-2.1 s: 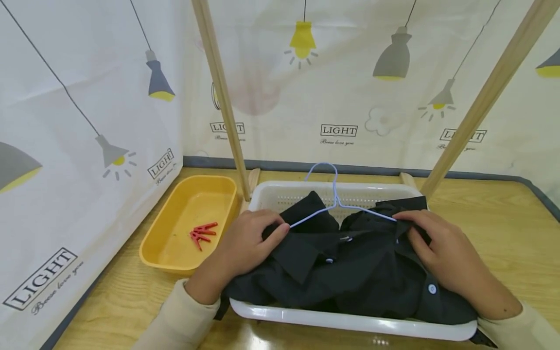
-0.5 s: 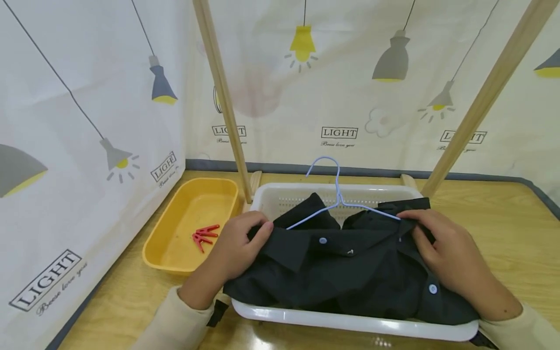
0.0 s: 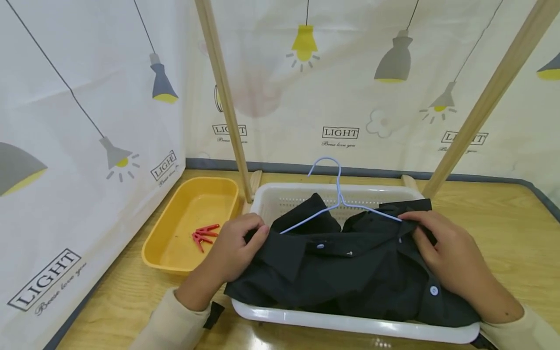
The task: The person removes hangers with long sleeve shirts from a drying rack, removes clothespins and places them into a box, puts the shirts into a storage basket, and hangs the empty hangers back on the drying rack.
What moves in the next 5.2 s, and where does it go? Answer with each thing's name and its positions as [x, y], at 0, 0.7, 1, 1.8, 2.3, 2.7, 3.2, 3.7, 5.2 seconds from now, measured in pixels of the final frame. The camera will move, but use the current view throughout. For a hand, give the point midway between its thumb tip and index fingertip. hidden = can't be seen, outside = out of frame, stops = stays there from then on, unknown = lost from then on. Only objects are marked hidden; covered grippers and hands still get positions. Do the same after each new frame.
light blue wire hanger: [339, 205] [342, 204] [344, 203] [347, 200] [346, 200] [346, 198] [348, 199] [347, 199] [353, 191]
left hand: [268, 230] [265, 233] [262, 232] [258, 232] [249, 230] [247, 226] [256, 230] [251, 228] [251, 225]
right hand: [400, 221] [405, 219] [407, 219] [409, 219] [408, 218] [407, 218] [408, 218] [408, 218] [415, 214]

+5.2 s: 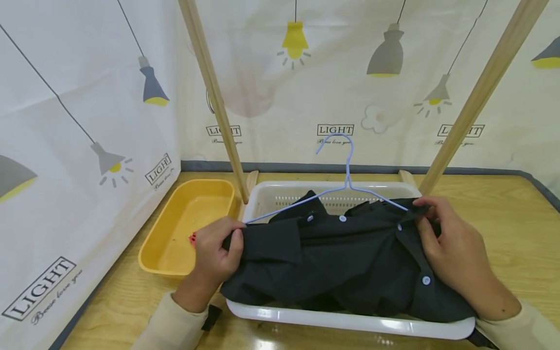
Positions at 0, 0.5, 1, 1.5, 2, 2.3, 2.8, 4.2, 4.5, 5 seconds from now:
light blue wire hanger: [348, 189] [350, 186] [350, 185] [351, 185] [351, 186] [352, 185] [355, 180] [350, 185] [348, 185] [344, 183]
left hand: [246, 226] [245, 224] [244, 221] [243, 220] [240, 219] [240, 218] [242, 218] [254, 211] [253, 210] [249, 207]

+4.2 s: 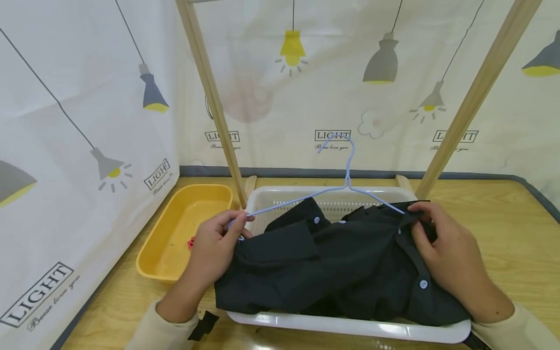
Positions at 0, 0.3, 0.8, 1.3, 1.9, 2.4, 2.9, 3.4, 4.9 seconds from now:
light blue wire hanger: [347, 189] [345, 189] [341, 187] [336, 183] [328, 180] [320, 177] [304, 170] [288, 166] [295, 161]
black long sleeve shirt: [343, 264] [345, 264] [346, 265] [346, 265] [347, 265] [347, 265] [346, 265] [345, 265] [356, 272]
left hand: [253, 215] [252, 214] [248, 211] [240, 207] [231, 203] [224, 200] [207, 195] [187, 192] [193, 195]
right hand: [406, 214] [403, 216] [402, 216] [401, 217] [401, 218] [400, 218] [399, 219] [395, 220] [406, 214]

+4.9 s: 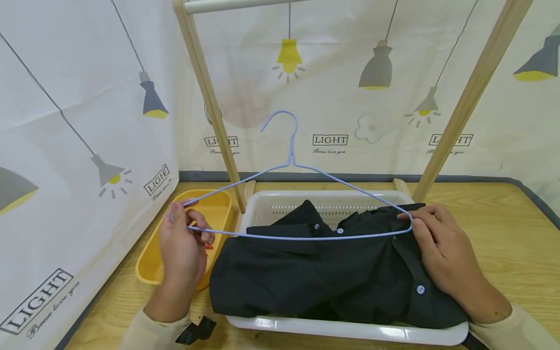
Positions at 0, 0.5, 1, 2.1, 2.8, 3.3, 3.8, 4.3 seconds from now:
light blue wire hanger: [292, 165] [306, 170] [328, 167] [456, 65] [457, 46] [443, 63] [440, 62] [437, 62]
left hand: [192, 199] [202, 200] [242, 213] [275, 239] [274, 238] [274, 238] [274, 238] [255, 226]
right hand: [403, 217] [407, 219] [445, 205] outside outside [554, 156] unknown

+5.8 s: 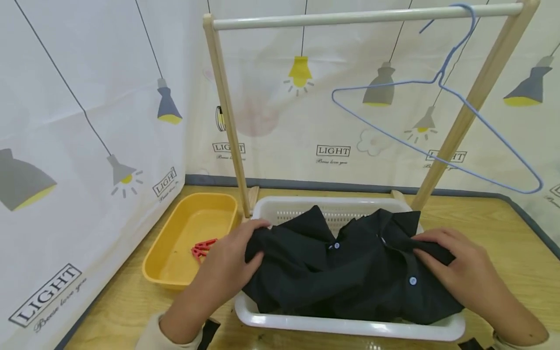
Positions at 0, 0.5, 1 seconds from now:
left hand: [268, 237] [280, 253] [289, 267]
right hand: [407, 245] [393, 246] [377, 266]

